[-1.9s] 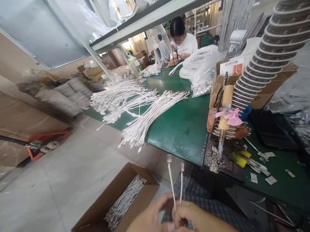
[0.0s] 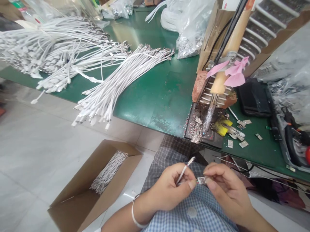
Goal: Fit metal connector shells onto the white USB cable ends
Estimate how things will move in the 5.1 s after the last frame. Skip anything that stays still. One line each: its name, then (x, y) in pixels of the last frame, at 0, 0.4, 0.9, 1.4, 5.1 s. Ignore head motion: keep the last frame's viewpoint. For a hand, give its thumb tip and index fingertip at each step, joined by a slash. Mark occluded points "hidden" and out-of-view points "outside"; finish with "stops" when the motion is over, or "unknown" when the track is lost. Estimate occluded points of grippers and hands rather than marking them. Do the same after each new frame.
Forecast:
bunch of white USB cables: (182, 177) (189, 185) (189, 185) (189, 186) (91, 51)
left hand: (198, 183)/(190, 187) (195, 194)/(194, 199) (196, 193)/(193, 197) (197, 191)/(193, 196) (86, 55)/(86, 63)

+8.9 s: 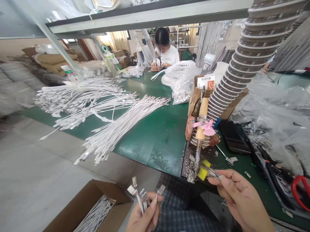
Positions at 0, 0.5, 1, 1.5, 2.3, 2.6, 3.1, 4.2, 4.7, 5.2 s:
bunch of white USB cables: hidden (145, 206) (146, 208) (147, 207) (147, 203) (168, 208) (184, 209) (181, 205) (180, 203) (178, 195)
right hand: (221, 176)/(215, 174) (223, 189)/(220, 184) (215, 192)/(216, 205) (228, 189)/(226, 182) (226, 189)/(223, 184) (231, 180)/(229, 171) (209, 206)/(206, 211) (205, 204)/(204, 206) (205, 203)/(204, 205) (215, 204)/(209, 199)

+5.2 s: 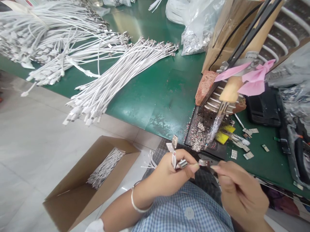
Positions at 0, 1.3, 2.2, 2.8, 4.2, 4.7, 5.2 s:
bunch of white USB cables: (177, 162) (182, 149) (183, 150) (182, 153) (178, 170) (180, 175) (176, 179)
left hand: (201, 167)/(194, 172) (206, 153)/(199, 158) (203, 157)/(199, 162) (200, 156)/(197, 162) (198, 173)/(191, 179) (199, 174)/(194, 180) (195, 176)/(192, 181)
right hand: (219, 174)/(213, 171) (211, 156)/(211, 158) (210, 160)/(211, 164) (212, 160)/(212, 165) unknown

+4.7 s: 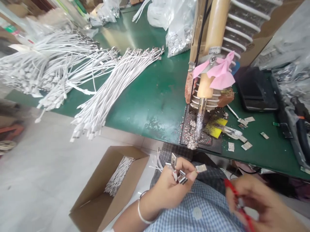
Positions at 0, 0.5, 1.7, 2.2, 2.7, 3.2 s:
bunch of white USB cables: (178, 175) (174, 180) (171, 185) (168, 175) (168, 179) (169, 180)
red-handled scissors: hidden (221, 209) (210, 205) (203, 205) (211, 202) (211, 198)
left hand: (195, 172)/(193, 178) (192, 174)/(190, 179) (190, 184)/(188, 186) (189, 183)/(193, 188) (188, 185)/(191, 192) (189, 183)/(192, 191)

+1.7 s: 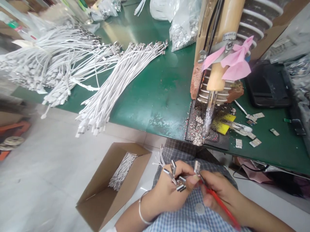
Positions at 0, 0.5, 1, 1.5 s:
bunch of white USB cables: (176, 180) (173, 171) (173, 175) (174, 176)
red-handled scissors: (217, 201) (210, 200) (217, 198) (217, 194)
left hand: (196, 179)/(194, 181) (196, 179)/(198, 184) (194, 181)/(197, 187) (195, 179)/(197, 187)
right hand: (205, 200)/(197, 192) (200, 194)/(190, 180) (205, 193)/(200, 182) (206, 177)/(201, 172)

